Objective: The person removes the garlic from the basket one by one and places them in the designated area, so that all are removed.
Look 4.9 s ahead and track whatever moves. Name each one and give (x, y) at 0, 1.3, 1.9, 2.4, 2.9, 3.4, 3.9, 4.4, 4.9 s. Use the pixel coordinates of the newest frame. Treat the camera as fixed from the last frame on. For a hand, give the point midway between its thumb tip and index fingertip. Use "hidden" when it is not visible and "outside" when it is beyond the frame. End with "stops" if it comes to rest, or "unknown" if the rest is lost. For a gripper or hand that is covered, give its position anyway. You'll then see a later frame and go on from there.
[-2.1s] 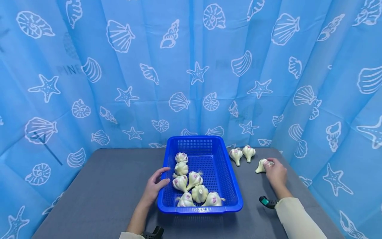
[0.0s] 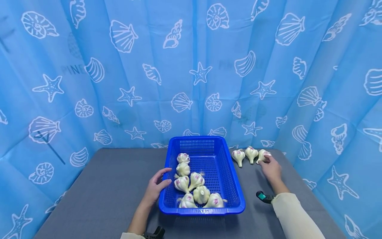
white garlic bulb with purple streaks: (197, 180) (197, 180) (197, 180) (197, 180) (197, 180) (197, 180) (198, 178) (201, 174) (204, 166)
right hand: (266, 158) (232, 139) (210, 145) (194, 164) (194, 175) (195, 176) (199, 177) (203, 172) (208, 164)

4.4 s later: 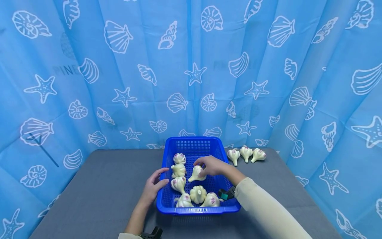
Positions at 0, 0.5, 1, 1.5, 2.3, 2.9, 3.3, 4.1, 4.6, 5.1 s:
white garlic bulb with purple streaks: (198, 173) (200, 165) (205, 156) (214, 148) (231, 144) (240, 154) (242, 163) (241, 170) stops
right hand: (199, 171) (204, 163) (209, 154) (220, 147) (236, 143) (247, 153) (248, 162) (246, 166) (245, 162) (242, 154)

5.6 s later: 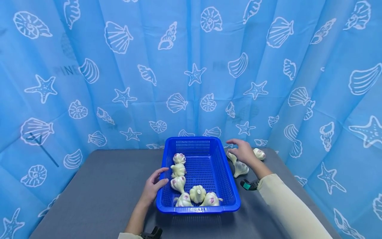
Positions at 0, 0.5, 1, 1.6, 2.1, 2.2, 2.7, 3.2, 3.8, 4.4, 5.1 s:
pale white garlic bulb: (178, 171) (178, 171) (178, 171) (178, 171) (178, 171) (178, 171) (177, 170) (178, 173) (182, 164) (192, 153) (207, 142)
right hand: (231, 146) (218, 145) (204, 152) (192, 159) (185, 166) (184, 167) (180, 170) (179, 175) (184, 163) (193, 152) (209, 142)

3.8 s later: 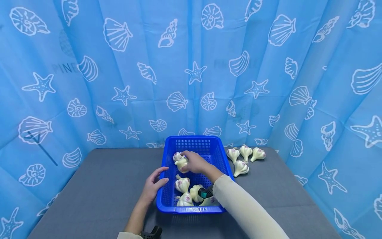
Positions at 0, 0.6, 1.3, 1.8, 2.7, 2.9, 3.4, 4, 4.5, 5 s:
pale white garlic bulb: (182, 163) (192, 152) (208, 142) (221, 140) (243, 146) (246, 148) (254, 153) (258, 161) (259, 166) (256, 167)
right hand: (184, 162) (194, 151) (210, 141) (223, 139) (244, 145) (248, 146) (256, 152) (260, 161) (261, 166) (260, 166)

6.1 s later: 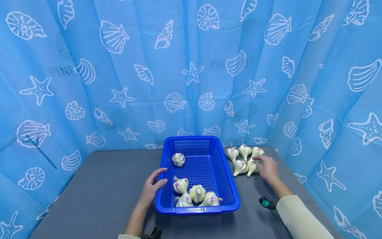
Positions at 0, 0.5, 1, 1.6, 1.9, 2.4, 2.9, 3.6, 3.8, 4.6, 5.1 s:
right hand: (259, 161) (251, 155) (241, 150) (228, 143) (219, 140) (206, 142) (195, 143) (185, 150) (183, 154) (181, 161) (181, 167)

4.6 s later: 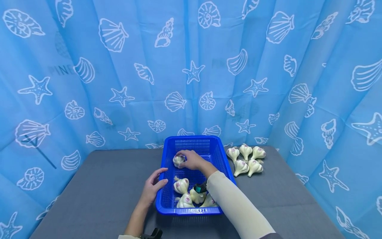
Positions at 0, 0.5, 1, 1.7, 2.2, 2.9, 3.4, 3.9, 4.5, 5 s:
white garlic bulb with purple streaks: (178, 161) (178, 167) (177, 168) (182, 165) (189, 158) (202, 147) (216, 140) (234, 136) (253, 143) (263, 150)
right hand: (181, 161) (181, 167) (180, 169) (185, 165) (191, 158) (205, 147) (220, 139) (238, 135) (257, 142) (268, 149)

